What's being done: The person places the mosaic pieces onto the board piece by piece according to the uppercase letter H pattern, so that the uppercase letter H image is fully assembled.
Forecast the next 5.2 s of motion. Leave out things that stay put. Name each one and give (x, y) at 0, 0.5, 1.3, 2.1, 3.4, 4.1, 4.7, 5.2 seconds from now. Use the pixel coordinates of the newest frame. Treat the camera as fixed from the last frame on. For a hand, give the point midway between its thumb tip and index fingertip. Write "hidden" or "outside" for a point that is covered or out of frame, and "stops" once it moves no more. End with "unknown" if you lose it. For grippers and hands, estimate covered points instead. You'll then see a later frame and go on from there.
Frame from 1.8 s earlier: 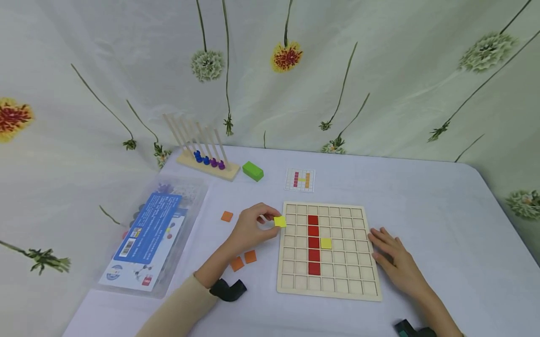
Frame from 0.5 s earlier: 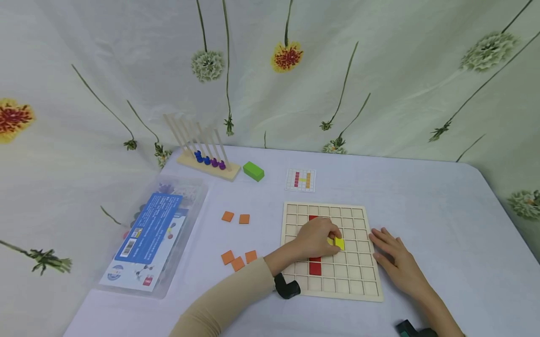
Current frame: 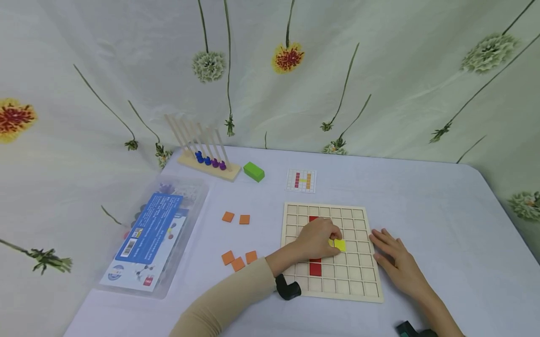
orange square tile: (228, 216) (228, 216) (228, 216) (228, 217) (230, 213) (262, 199) (330, 207) (348, 217)
left hand: (329, 245) (301, 221) (223, 207) (218, 215) (219, 213) (251, 200) (319, 208) (337, 218)

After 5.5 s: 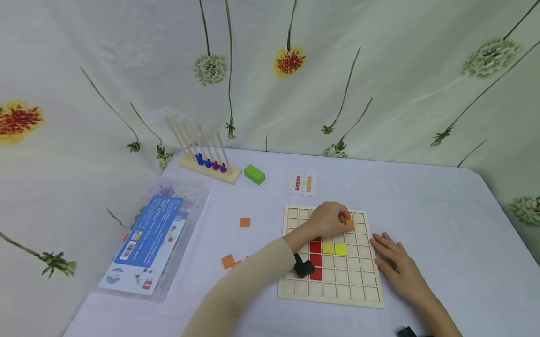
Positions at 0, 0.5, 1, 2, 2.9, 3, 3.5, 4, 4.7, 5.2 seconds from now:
orange square tile: (245, 222) (245, 222) (245, 222) (245, 222) (245, 223) (245, 223) (246, 222) (245, 218) (288, 202) (335, 215)
left hand: (340, 224) (338, 225) (335, 222) (236, 214) (234, 221) (234, 221) (234, 222) (234, 218) (277, 203) (323, 217)

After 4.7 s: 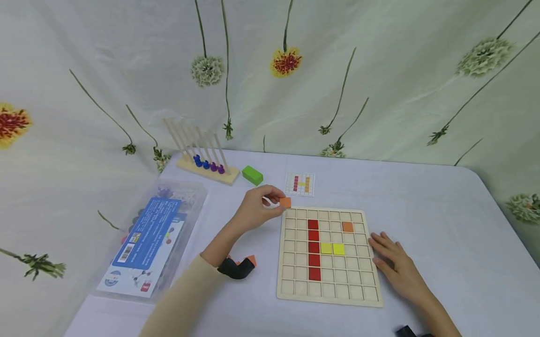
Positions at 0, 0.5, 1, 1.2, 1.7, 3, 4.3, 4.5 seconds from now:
orange square tile: (285, 202) (332, 215) (350, 230) (350, 232) (350, 237) stops
left hand: (274, 204) (320, 217) (340, 231) (340, 234) (338, 237) (251, 220) (218, 262) (218, 263)

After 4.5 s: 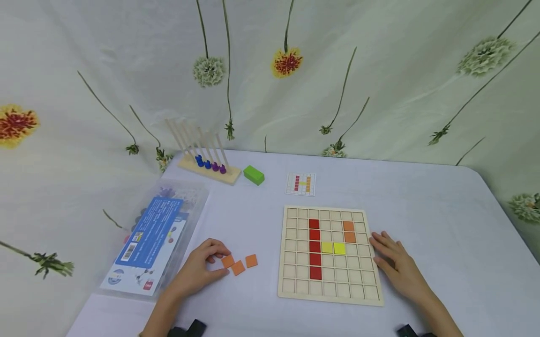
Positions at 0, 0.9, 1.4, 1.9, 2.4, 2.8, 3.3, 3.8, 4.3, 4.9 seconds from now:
orange square tile: (228, 261) (242, 242) (302, 237) (349, 243) (352, 247) stops
left hand: (220, 262) (232, 243) (293, 239) (338, 244) (341, 248) (339, 249) (299, 232) (237, 252) (231, 264) (230, 267)

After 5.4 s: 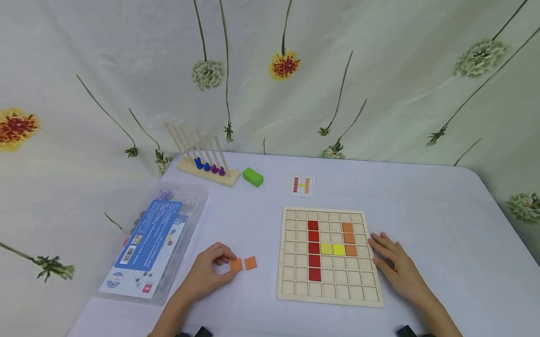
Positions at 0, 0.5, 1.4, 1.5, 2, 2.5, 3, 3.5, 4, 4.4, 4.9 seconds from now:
orange square tile: (235, 265) (265, 252) (356, 259) stops
left hand: (226, 265) (256, 253) (345, 259) (345, 261) (343, 264) (321, 252) (245, 249) (243, 261) stops

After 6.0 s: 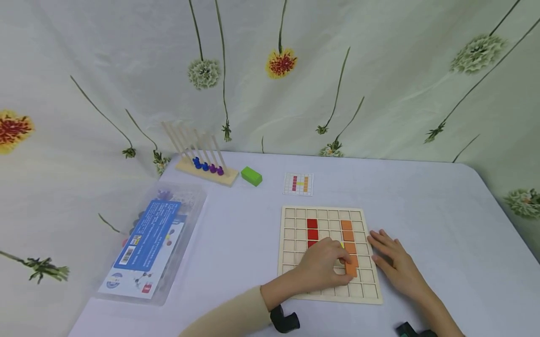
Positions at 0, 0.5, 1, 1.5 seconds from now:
left hand: (340, 270) (345, 277) (345, 276) (302, 237)

